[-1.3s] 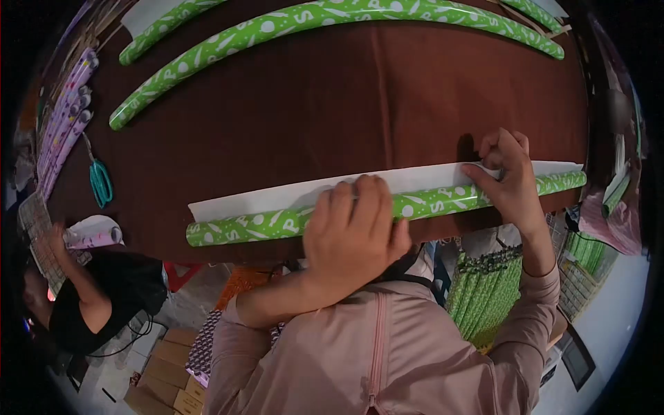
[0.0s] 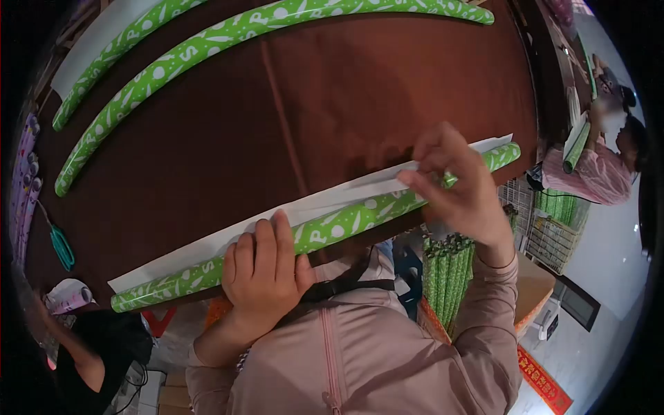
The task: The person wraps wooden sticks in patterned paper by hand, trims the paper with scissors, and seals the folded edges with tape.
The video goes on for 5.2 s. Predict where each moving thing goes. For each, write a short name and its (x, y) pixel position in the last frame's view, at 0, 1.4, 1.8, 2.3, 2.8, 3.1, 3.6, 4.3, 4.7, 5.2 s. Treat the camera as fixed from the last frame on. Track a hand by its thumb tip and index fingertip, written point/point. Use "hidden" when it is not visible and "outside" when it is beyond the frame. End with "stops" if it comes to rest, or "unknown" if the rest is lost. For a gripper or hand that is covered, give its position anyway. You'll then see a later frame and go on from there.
green patterned paper roll with white flap: (316, 233) (333, 227) (342, 224) (269, 238) (247, 216) (237, 223) (313, 233) (321, 234) (313, 239) (309, 246)
teal-handled scissors: (58, 241) (58, 241) (58, 241) (58, 241) (58, 241) (55, 234) (81, 192) (483, 241) (486, 224) (488, 202)
left hand: (297, 254)/(275, 215) (298, 255)/(276, 212) (332, 244)/(322, 201) (401, 217)/(395, 183) (410, 222)/(408, 194) (393, 227)/(381, 200) (411, 222)/(409, 186) (397, 213)/(397, 180) (397, 216)/(398, 181) (402, 216)/(402, 180)
right hand: (398, 184)/(415, 165) (423, 169)/(439, 146) (420, 167)/(439, 145) (424, 154)/(437, 112) (202, 263)/(162, 245) (67, 286)/(61, 273) (78, 229)/(76, 216) (467, 289)/(484, 242) (477, 254)/(494, 254) (485, 225)/(511, 247)

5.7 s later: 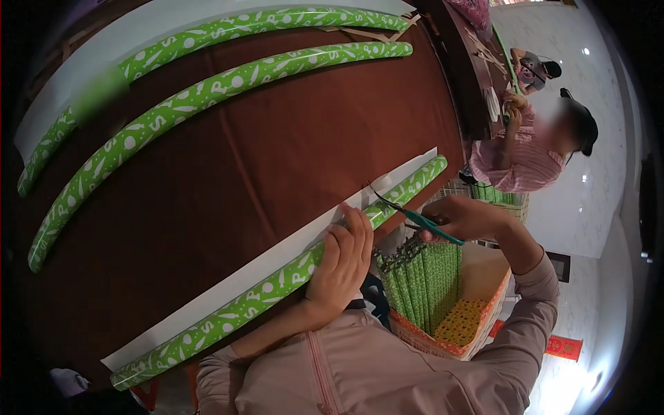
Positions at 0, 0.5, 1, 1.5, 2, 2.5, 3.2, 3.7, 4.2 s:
green patterned paper roll with white flap: (288, 278) (289, 276) (241, 266) (237, 284) (237, 273) (210, 311) (283, 271) (313, 275) (299, 270)
teal-handled scissors: (417, 218) (419, 222) (311, 202) hidden hidden hidden hidden hidden hidden
small white tape remnant: (381, 185) (378, 191) (198, 171) hidden hidden hidden (486, 319) hidden hidden
left hand: (356, 238)/(352, 210) (354, 240)/(351, 210) (363, 228)/(361, 199) (326, 242)/(324, 215) (353, 237)/(350, 209) (256, 307)/(248, 287) (353, 241)/(354, 219) (347, 239)/(356, 219) (331, 242)/(337, 219)
right hand: (417, 239)/(431, 238) (420, 240)/(427, 244) (331, 256)/(303, 191) (62, 326)/(35, 290) (311, 244)/(294, 229) unknown

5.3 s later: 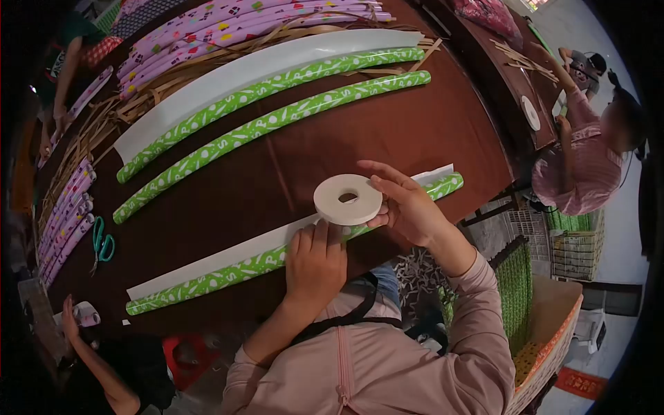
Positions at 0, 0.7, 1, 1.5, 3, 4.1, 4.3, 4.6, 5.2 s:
green patterned paper roll with white flap: (290, 254) (291, 253) (293, 254) (297, 247) (295, 250) (316, 240) stops
large white tape roll: (348, 199) (351, 200) (352, 171) (364, 199) (373, 221) (410, 195) (399, 203) (396, 197) (424, 192)
left hand: (338, 247)/(334, 225) (345, 249)/(338, 227) (341, 247)/(338, 223) (346, 231)/(331, 196) (356, 227)/(354, 212) (368, 232)/(368, 207) (363, 224)/(365, 205) (364, 227)/(365, 220) (360, 221)/(353, 212)
right hand: (379, 174)/(355, 175) (379, 203)/(357, 178) (376, 177)/(357, 164) (379, 192)/(366, 186) (391, 225)/(371, 214) (419, 207)/(409, 191) (408, 232)/(396, 214) (398, 234)/(384, 211) (402, 212)/(401, 200)

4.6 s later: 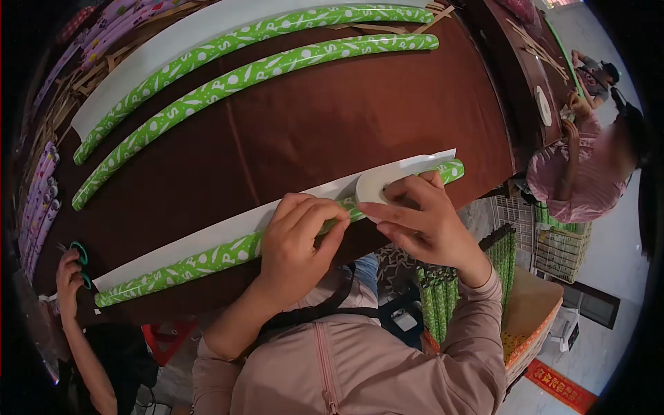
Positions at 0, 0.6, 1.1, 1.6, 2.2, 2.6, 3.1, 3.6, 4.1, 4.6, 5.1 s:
green patterned paper roll with white flap: (275, 239) (276, 238) (277, 238) (280, 237) (280, 240) (278, 240) (277, 241) (277, 242) (278, 241) (279, 242) (288, 246)
large white tape roll: (384, 191) (421, 186) (417, 180) (412, 159) (400, 155) (401, 158) (399, 161) (402, 161) (402, 163) (414, 176) (428, 174)
left hand: (340, 222)/(341, 215) (335, 213)/(326, 204) (351, 221)/(331, 200) (348, 226)/(339, 198) (348, 225)/(337, 200) (348, 224)/(337, 201) (344, 224)/(335, 200) (346, 224)/(337, 200) (348, 222)/(347, 196) (347, 222)/(346, 196) (353, 222)/(350, 206)
right hand: (382, 235)/(366, 208) (390, 207)/(389, 192) (393, 189)/(393, 177) (385, 173)/(382, 165) (376, 174)/(370, 168) (377, 172)/(375, 167) (378, 174)/(378, 169) (381, 171)/(381, 168) (380, 170)/(383, 170) (388, 182)/(389, 174) (400, 195)/(391, 171)

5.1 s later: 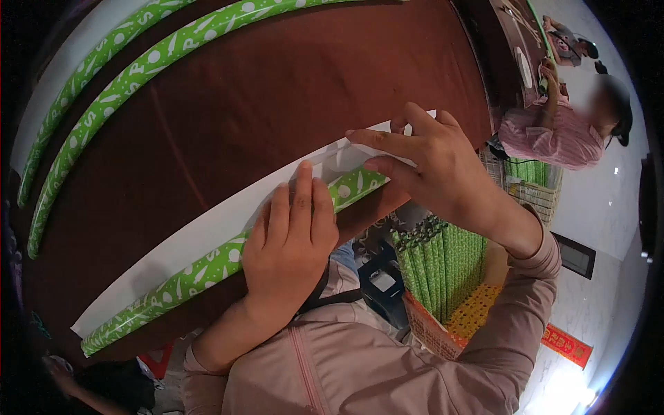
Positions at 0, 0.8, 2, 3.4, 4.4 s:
green patterned paper roll with white flap: (241, 249) (230, 243) (253, 229) (244, 232) (236, 239)
large white tape roll: (407, 135) (458, 112) (446, 109) (439, 104) (466, 104)
left hand: (317, 205)/(309, 185) (309, 200)/(301, 177) (305, 204)/(301, 173) (301, 192)/(295, 166) (310, 208)/(311, 178)
right hand: (373, 164)/(358, 135) (438, 121)/(439, 109) (428, 110)/(439, 105) (418, 104)/(434, 86) (442, 115)/(460, 81)

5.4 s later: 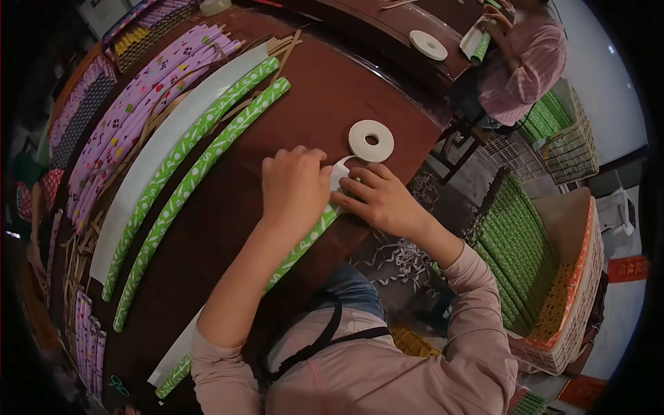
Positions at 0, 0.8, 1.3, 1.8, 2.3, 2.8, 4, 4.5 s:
green patterned paper roll with white flap: (276, 272) (286, 262) (284, 264) (285, 265) (289, 260) (275, 275) (208, 343) (207, 343)
large white tape roll: (370, 140) (370, 140) (370, 140) (370, 140) (370, 140) (370, 140) (365, 137) (332, 102)
left hand: (327, 172)/(317, 159) (334, 168)/(333, 164) (337, 166)/(332, 166) (335, 164)/(332, 167) (336, 165)/(334, 163) (333, 141)/(327, 135) (203, 364)/(185, 352) (202, 364)/(186, 352)
right hand: (353, 207)/(337, 194) (355, 165)/(347, 152) (353, 164)/(350, 157) (354, 163)/(351, 156) (340, 148)/(337, 138) (330, 229)/(323, 205) (387, 131)/(385, 111) (356, 100)/(362, 100)

